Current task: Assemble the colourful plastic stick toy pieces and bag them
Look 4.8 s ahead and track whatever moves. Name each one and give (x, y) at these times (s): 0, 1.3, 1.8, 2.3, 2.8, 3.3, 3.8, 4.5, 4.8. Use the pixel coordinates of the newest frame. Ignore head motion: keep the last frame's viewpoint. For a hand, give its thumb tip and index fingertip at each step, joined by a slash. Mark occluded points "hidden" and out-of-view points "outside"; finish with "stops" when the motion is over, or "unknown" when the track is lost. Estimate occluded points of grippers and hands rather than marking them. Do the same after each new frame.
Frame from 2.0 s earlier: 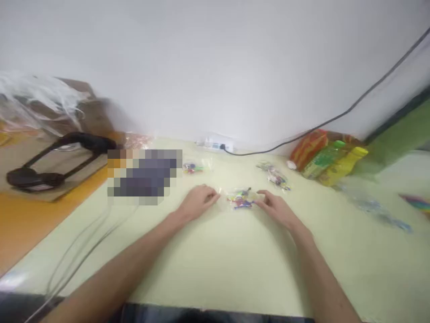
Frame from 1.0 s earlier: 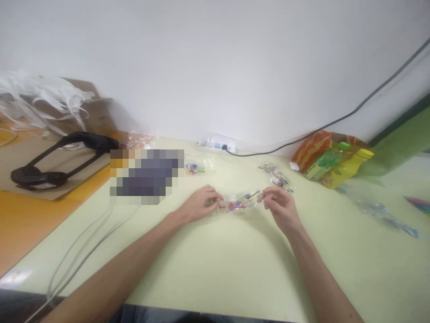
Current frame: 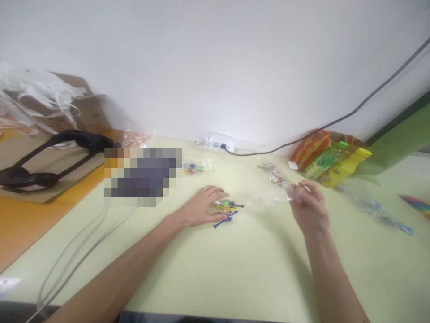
clear plastic bag: (267, 196) (262, 188) stops
white plastic stick piece: hidden (221, 204) (219, 206) (214, 197) (213, 194) (213, 192) (233, 199) (226, 198) (219, 195)
left hand: (227, 218)/(231, 198) (218, 203)/(220, 204) (217, 204)/(215, 208) (208, 192)/(207, 197) (206, 190)/(205, 195) (208, 189)/(208, 194) (220, 210)/(219, 194) (218, 207)/(225, 205) (214, 200)/(218, 194)
right hand: (300, 193)/(302, 187) (236, 213)/(233, 200) (222, 221)/(218, 217) (226, 220)/(224, 220) (226, 219)/(225, 205) (224, 195)/(220, 187) (232, 197)/(230, 204) (231, 199)/(226, 196) (227, 201)/(221, 195)

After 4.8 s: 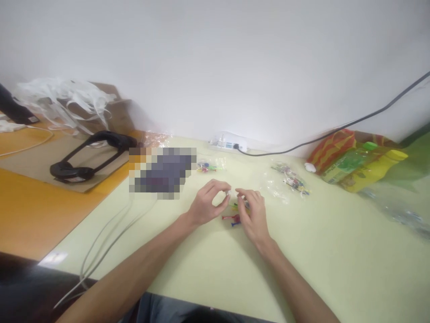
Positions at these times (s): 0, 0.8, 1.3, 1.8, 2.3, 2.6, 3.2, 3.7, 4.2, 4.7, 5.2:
white plastic stick piece: (233, 192) (234, 197) (231, 201) (227, 200) (227, 200) (227, 201) (217, 212) stops
left hand: (229, 197)/(232, 191) (232, 200)/(234, 195) (229, 202)/(228, 201) (227, 199)/(226, 201) (228, 200)/(226, 202) (228, 200)/(228, 202) (220, 206)/(222, 207) (218, 206)/(221, 209) (217, 201)/(220, 200) (218, 206)/(219, 201) (218, 207)/(218, 207)
right hand: (241, 199)/(235, 193) (235, 201)/(234, 209) (235, 204)/(239, 218) (240, 204)/(244, 216) (231, 207)/(232, 217) (230, 207)/(230, 216) (242, 200)/(244, 207) (244, 199)/(246, 208) (248, 203)/(248, 207) (238, 220)/(239, 220) (236, 217)/(234, 219)

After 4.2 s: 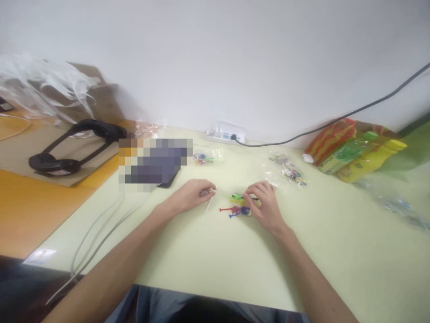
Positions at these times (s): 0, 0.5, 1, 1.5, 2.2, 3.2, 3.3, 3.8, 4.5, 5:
red plastic stick piece: (233, 209) (233, 209) (232, 207) (253, 187) (250, 188) (228, 194) (228, 194) (230, 197) stops
left hand: (214, 194)/(216, 192) (215, 198)/(215, 193) (215, 200)/(215, 200) (213, 197)/(212, 200) (209, 194)/(208, 194) (226, 201)/(227, 197) (226, 200)/(226, 195) (229, 203)/(228, 197) (232, 206)/(231, 200) (228, 205)/(228, 202)
right hand: (245, 195)/(245, 199) (235, 212)/(236, 212) (233, 209)/(231, 212) (258, 187)/(254, 186) (256, 188)/(256, 188) (228, 207)/(235, 181) (227, 207)/(236, 179) (230, 205)/(227, 204) (232, 203)/(227, 202) (233, 206)/(232, 215)

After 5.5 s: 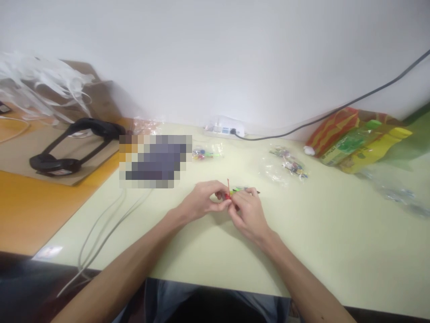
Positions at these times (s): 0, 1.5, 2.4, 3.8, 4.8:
red plastic stick piece: (229, 194) (227, 193) (244, 187) (231, 189) (217, 190)
red round toy cap: hidden hidden (214, 192) (214, 174) (209, 190)
left hand: (228, 201)/(227, 198) (228, 200)/(226, 197) (222, 192)/(211, 194) (215, 179)/(217, 170) (210, 195)/(213, 188)
right hand: (232, 203)/(234, 212) (232, 200)/(235, 211) (244, 194)/(249, 206) (234, 191)/(234, 197) (218, 198)/(214, 196)

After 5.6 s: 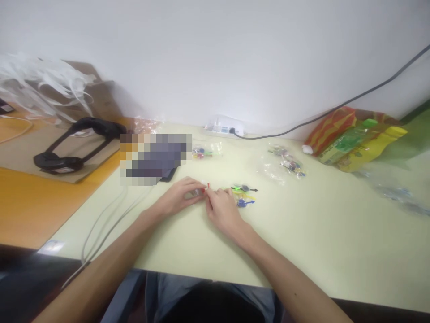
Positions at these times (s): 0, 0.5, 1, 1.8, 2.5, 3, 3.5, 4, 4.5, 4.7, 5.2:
red plastic stick piece: (208, 190) (206, 194) (201, 210) stops
green plastic stick piece: (237, 189) (237, 189) (237, 189) (245, 192) (229, 197) (203, 178) (215, 185) (226, 194) (224, 192) (225, 192) (228, 191)
blue plastic stick piece: (243, 203) (243, 203) (243, 203) (243, 203) (243, 203) (234, 217) (237, 202) stops
left hand: (204, 197)/(208, 189) (203, 198)/(209, 193) (204, 195)/(211, 187) (215, 184)/(222, 181) (229, 197)/(236, 188) (215, 177)/(217, 169) (224, 189)/(222, 176) (229, 197)/(228, 190) stops
right hand: (210, 199)/(206, 196) (208, 203)/(205, 202) (232, 189)/(233, 179) (237, 188)/(236, 187) (231, 188)/(232, 180) (221, 225)/(229, 217) (240, 201)/(237, 202) (227, 197)/(229, 203) (233, 193)/(230, 200) stops

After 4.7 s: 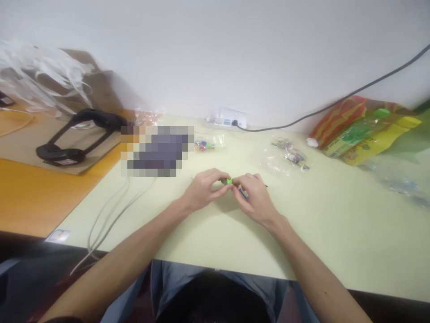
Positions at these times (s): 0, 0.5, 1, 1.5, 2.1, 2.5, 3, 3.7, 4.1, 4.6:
green plastic stick piece: (229, 181) (231, 180) (229, 182) (245, 178) (241, 169) (238, 173) (240, 171) (240, 176) (236, 180) (226, 191)
green round toy cap: hidden hidden hidden (216, 185) (219, 173) (223, 171) (226, 173) (226, 172) (227, 176) (218, 189)
left hand: (230, 186)/(230, 182) (232, 186)/(229, 182) (230, 186)/(225, 184) (224, 182)/(217, 186) (227, 178)/(227, 172) (225, 177)/(230, 164) (228, 180)/(225, 170) (227, 178)/(228, 169) (228, 182)/(228, 174) (218, 194)/(220, 190)
right hand: (233, 188)/(232, 191) (236, 186)/(233, 191) (235, 185)/(240, 199) (243, 180)/(249, 195) (243, 179)/(238, 176) (242, 180)/(238, 184) (243, 178)/(237, 177) (241, 183)/(240, 178) (238, 187)/(239, 188) (231, 194)/(230, 195)

